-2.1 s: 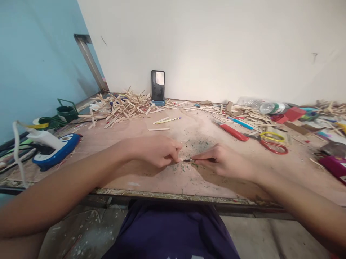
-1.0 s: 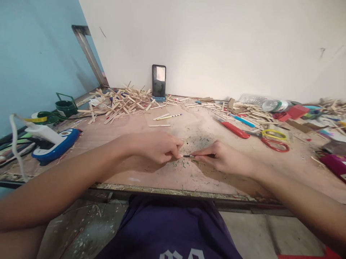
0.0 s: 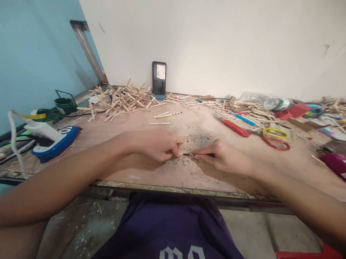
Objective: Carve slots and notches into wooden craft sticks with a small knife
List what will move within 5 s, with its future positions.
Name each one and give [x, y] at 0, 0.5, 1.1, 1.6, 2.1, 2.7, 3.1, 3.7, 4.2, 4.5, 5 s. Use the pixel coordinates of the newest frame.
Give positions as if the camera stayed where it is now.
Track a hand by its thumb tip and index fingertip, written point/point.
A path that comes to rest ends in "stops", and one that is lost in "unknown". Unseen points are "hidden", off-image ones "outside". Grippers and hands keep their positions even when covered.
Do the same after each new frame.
small carving knife with wooden handle: [203, 154] [204, 153] [205, 152] [206, 150] [206, 152] [205, 139] [209, 141] [212, 135] [215, 130] [210, 136] [205, 140]
wooden craft stick: [187, 156] [187, 156] [188, 155] [188, 153] [189, 158] [181, 159] [178, 160] [190, 147] [194, 132] [191, 132] [185, 142]
left hand: [168, 153]/[170, 163] [172, 154]/[172, 163] [176, 152]/[177, 155] [177, 147]/[180, 151] [188, 147]/[192, 139] [189, 146]/[203, 133] [191, 153]/[194, 135] [198, 156]/[183, 149] [188, 133]/[177, 141] [189, 128]/[183, 134] [185, 134]/[178, 140]
right hand: [194, 157]/[192, 162] [198, 156]/[192, 157] [199, 154]/[192, 155] [199, 151]/[194, 152] [198, 154]/[191, 156] [199, 138]/[194, 130] [192, 147]/[203, 153] [195, 141]/[201, 147] [201, 134]/[205, 140] [196, 142]/[207, 151] [197, 139]/[211, 152]

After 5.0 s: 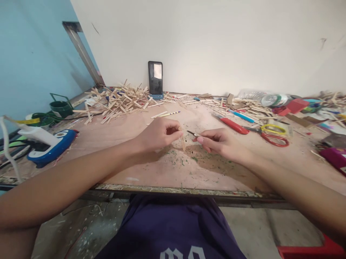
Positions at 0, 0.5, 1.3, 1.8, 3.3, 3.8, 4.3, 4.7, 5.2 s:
small carving knife with wooden handle: [203, 138] [204, 144] [204, 144] [203, 144] [204, 144] [204, 144] [205, 144] [207, 149] [227, 136]
right hand: [195, 138]/[209, 151] [192, 146]/[206, 157] [192, 147]/[203, 156] [191, 146]/[210, 153] [193, 147]/[212, 154] [192, 147]/[212, 154] [192, 147]/[212, 154] [197, 154]/[193, 154] [218, 145]/[204, 138]

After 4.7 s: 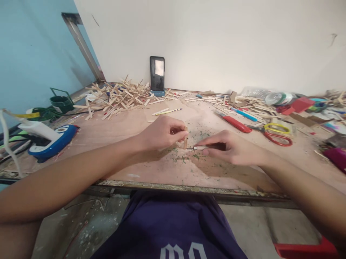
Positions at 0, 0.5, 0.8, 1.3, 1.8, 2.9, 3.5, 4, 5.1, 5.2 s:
small carving knife with wooden handle: [210, 147] [231, 134] [223, 115] [209, 124] [202, 124] [204, 122] [207, 120] [201, 125] [199, 128] [203, 124]
left hand: [186, 134]/[183, 141] [186, 133]/[182, 140] [185, 129]/[177, 138] stops
right hand: [200, 152]/[195, 152] [222, 143]/[207, 135] [201, 117]/[204, 132] [194, 124]/[203, 141] [191, 123]/[201, 138] [191, 122]/[201, 139] [195, 119]/[202, 137] [191, 123]/[199, 141] stops

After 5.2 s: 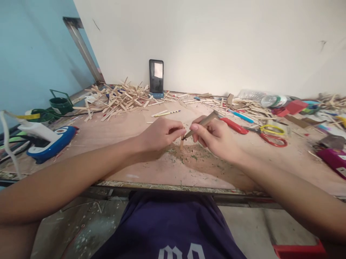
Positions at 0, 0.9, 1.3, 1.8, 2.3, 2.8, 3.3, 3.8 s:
small carving knife with wooden handle: [201, 125] [202, 125] [198, 127] [203, 123] [202, 124] [203, 125] [203, 127] [208, 123]
wooden craft stick: [182, 140] [182, 140] [182, 139] [182, 139] [182, 139] [182, 142] [182, 143] [191, 157]
left hand: [185, 131]/[176, 139] [185, 131]/[175, 139] [185, 131]/[175, 139] [185, 131]/[176, 139] [186, 131]/[177, 140] [185, 131]/[173, 140] [185, 131]/[172, 141] [184, 148]/[182, 152]
right hand: [188, 125]/[196, 141] [190, 124]/[198, 141] [187, 127]/[197, 143] [191, 123]/[199, 140] [190, 124]/[197, 140] [191, 121]/[202, 140] [188, 125]/[202, 141] [195, 118]/[206, 138]

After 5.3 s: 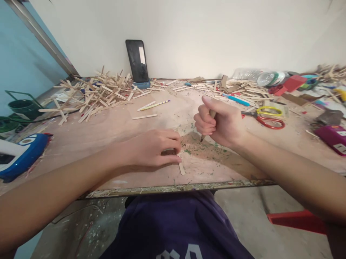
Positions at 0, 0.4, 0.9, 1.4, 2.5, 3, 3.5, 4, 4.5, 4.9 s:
small carving knife with wooden handle: [209, 123] [208, 125] [198, 133] [198, 124] [179, 137] [177, 139] [176, 139] [172, 137] [176, 142] [174, 149]
wooden craft stick: [180, 163] [181, 156] [183, 152] [184, 149] [173, 155] [173, 156] [172, 155] [172, 155] [174, 156] [175, 156]
left hand: [182, 159]/[176, 158] [181, 171]/[182, 160] [180, 168]/[182, 154] [175, 158]/[173, 161] [175, 191]/[176, 168] [176, 190]/[176, 167] [175, 193]/[175, 169] [174, 191]/[173, 170] [178, 195]/[174, 172] [177, 194]/[174, 175]
right hand: [200, 94]/[217, 122] [205, 91]/[221, 126] [194, 95]/[210, 134] [191, 94]/[212, 126] [175, 110]/[198, 139] [172, 115]/[195, 144] [171, 116]/[194, 142] [165, 116]/[188, 138] [171, 115]/[192, 140] [167, 125]/[190, 145]

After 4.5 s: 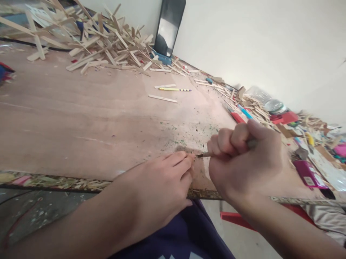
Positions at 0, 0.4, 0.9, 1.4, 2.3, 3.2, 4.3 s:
small carving knife with wooden handle: [227, 149] [226, 159] [225, 161] [224, 162] [227, 145] [230, 149] [231, 148]
left hand: [193, 201]/[189, 174] [192, 201]/[189, 177] [196, 200]/[190, 178] [196, 201]/[190, 177] [195, 200]/[193, 171] stops
right hand: [237, 117]/[250, 154] [232, 127]/[248, 160] [226, 126]/[244, 153] [227, 139]/[247, 160] [247, 119]/[251, 147] [258, 114]/[250, 153] [255, 112]/[252, 150]

